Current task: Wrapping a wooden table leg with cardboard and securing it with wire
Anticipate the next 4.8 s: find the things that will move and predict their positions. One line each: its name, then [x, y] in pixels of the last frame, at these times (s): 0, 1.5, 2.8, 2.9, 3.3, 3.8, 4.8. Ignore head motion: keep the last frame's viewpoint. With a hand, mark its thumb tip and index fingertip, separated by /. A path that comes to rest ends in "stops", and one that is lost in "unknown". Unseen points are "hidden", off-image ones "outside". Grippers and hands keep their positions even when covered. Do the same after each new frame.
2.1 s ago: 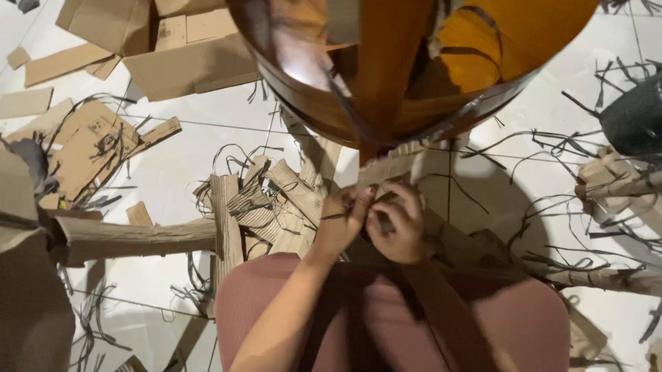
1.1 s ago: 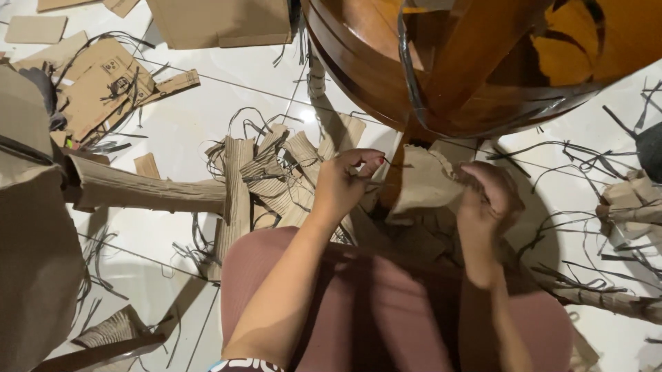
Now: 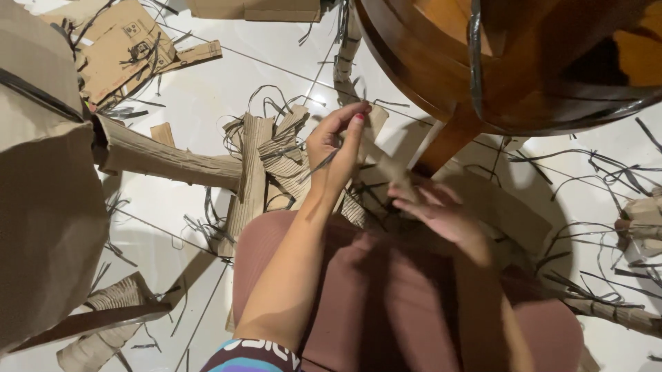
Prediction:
brown cardboard wrapping piece: [391, 170] [445, 144] [445, 158] [448, 159] [458, 154] [450, 189] [431, 164]
black plastic tie: [321, 164] [387, 210] hidden hidden hidden hidden hidden
left hand: [361, 115]/[368, 104] [444, 214]/[445, 221] [432, 151]/[401, 136] [436, 154]/[417, 153] [445, 181]/[444, 140] [434, 187]/[426, 181] [446, 138]/[411, 111]
right hand: [413, 214]/[412, 195] [444, 200]/[451, 175] [419, 192]/[438, 197] [418, 195]/[437, 195] [459, 188]/[488, 162] [456, 201]/[476, 192] [456, 151]/[466, 141]

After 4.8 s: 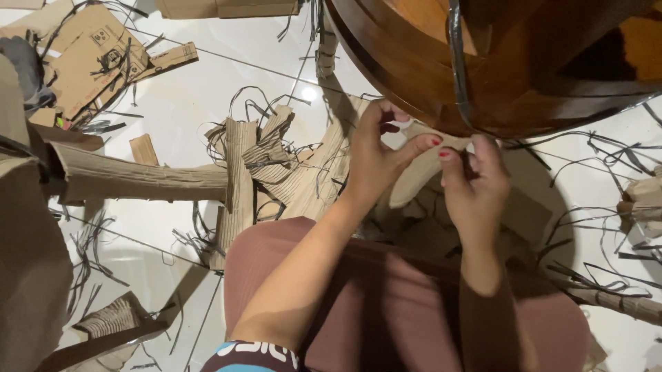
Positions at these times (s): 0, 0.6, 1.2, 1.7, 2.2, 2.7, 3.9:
brown cardboard wrapping piece: [422, 165] [420, 164] [438, 143] [423, 153] [441, 142] stops
black plastic tie: hidden hidden [430, 140] [423, 151] [447, 164] [463, 162] [443, 164]
left hand: [436, 139]/[397, 111] [425, 129]/[418, 112] [440, 177]/[435, 196] [459, 223]/[444, 232] [439, 158]/[448, 156] [439, 167]/[440, 152] [442, 158]/[456, 150]
right hand: [448, 149]/[458, 138] [441, 147]/[460, 123] [449, 140]/[498, 157] [440, 188]/[436, 169] [465, 176]/[451, 173] [472, 181]/[469, 182] [450, 171]/[449, 175]

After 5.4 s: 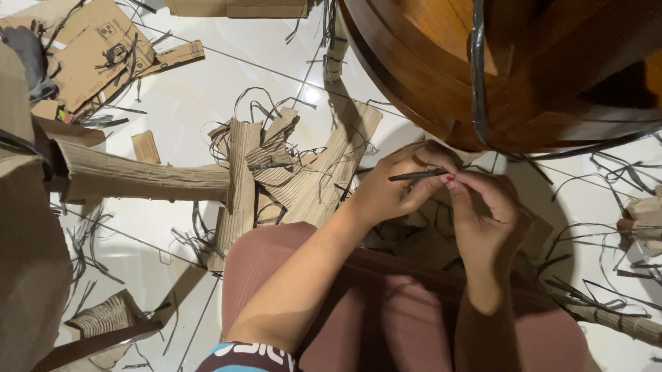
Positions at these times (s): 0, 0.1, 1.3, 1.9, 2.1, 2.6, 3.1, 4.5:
black plastic tie: [429, 174] [429, 174] [423, 181] [422, 181] [421, 184] [424, 186] [437, 183] [444, 166]
left hand: [453, 177]/[459, 167] [452, 177]/[459, 169] [453, 183]/[455, 178] [456, 186]/[455, 183] [459, 188]/[455, 186] [443, 186]/[448, 189] [447, 188]/[453, 191] [430, 157]/[425, 157]
right hand: [450, 180]/[455, 179] [451, 179]/[456, 177] [454, 183]/[459, 168] [461, 194]/[469, 170] [461, 189]/[466, 166] [463, 186]/[472, 165] [485, 186]/[482, 193] [497, 188]/[475, 179]

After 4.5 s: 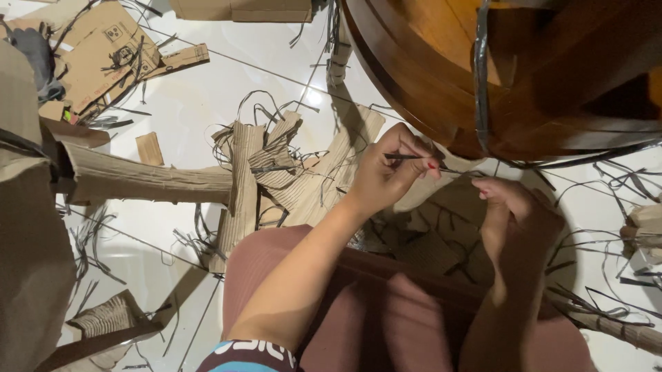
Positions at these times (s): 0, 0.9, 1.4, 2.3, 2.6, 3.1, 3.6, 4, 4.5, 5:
black plastic tie: [447, 169] [442, 171] [444, 173] [460, 194] [464, 188] [468, 190] [467, 184] [466, 183] [466, 186] [456, 188]
left hand: [433, 161]/[428, 161] [447, 157]/[438, 163] [434, 173]/[433, 167] [450, 210]/[462, 197] [451, 201]/[469, 182] [454, 200]/[462, 194] [447, 187]/[454, 194] [450, 191]/[454, 191] [442, 182]/[451, 189] [431, 178]/[444, 176]
right hand: [500, 193]/[477, 183] [459, 187]/[462, 184] [455, 189]/[460, 182] [470, 200]/[470, 189] [463, 202]/[465, 195] [461, 214]/[458, 200] [467, 212]/[466, 201] [465, 213]/[463, 206] [463, 209]/[462, 202] [460, 198]/[464, 182]

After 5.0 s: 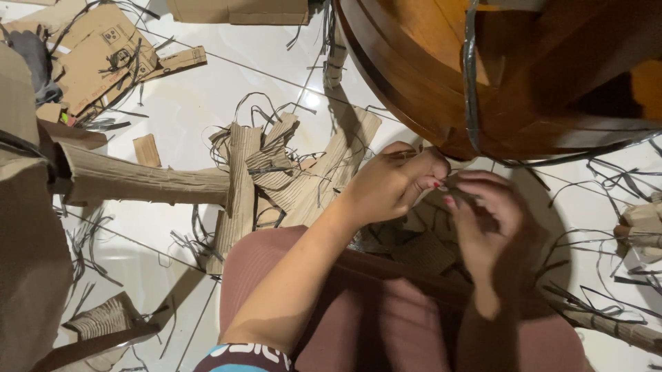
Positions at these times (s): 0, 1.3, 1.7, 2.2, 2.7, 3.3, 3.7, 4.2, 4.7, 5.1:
black plastic tie: [451, 188] [444, 181] [451, 175] [438, 175] [431, 180] [429, 175] [435, 174] stops
left hand: [426, 178]/[439, 176] [429, 192]/[435, 182] [419, 197]/[440, 195] [430, 181]/[419, 177] [425, 190]/[436, 184] [425, 190]/[426, 186] [405, 165]/[405, 161] [354, 188]/[351, 171] [387, 307]/[396, 293] [386, 305]/[387, 286]
right hand: [456, 197]/[460, 182] [451, 178]/[443, 184] [450, 182]/[441, 189] [431, 183]/[423, 191] [439, 183]/[428, 188] [436, 185]/[431, 184] [477, 176]/[471, 186] [468, 235]/[470, 222] [429, 250]/[425, 237] [358, 236]/[360, 219]

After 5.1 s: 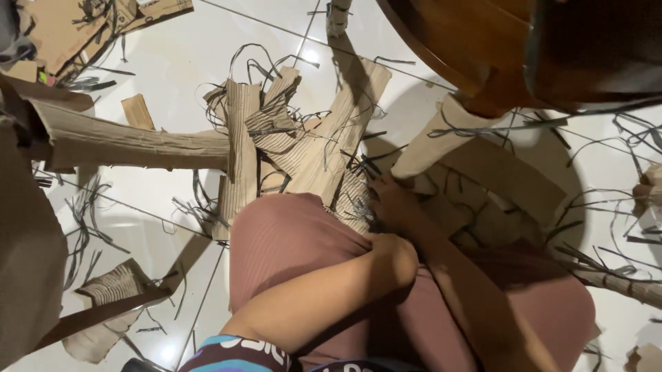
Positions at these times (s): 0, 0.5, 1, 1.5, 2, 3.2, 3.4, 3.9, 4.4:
black plastic tie: hidden hidden hidden [357, 171] [368, 177] [380, 153] [397, 170] [425, 164] hidden
left hand: [397, 274]/[397, 254] [397, 274]/[400, 256] [404, 270]/[404, 256] [413, 266]/[405, 256] [395, 235]/[389, 230] [390, 133]/[384, 168] [409, 145]/[395, 186] [395, 126]/[404, 140] [411, 169]/[403, 129]
right hand: [366, 204]/[368, 186] [365, 196]/[360, 177] [390, 193]/[378, 182] [359, 189]/[353, 175] [381, 180]/[365, 159] [405, 179]/[419, 160] [395, 189]/[404, 180] [470, 191]/[461, 184] [541, 160]/[549, 174]

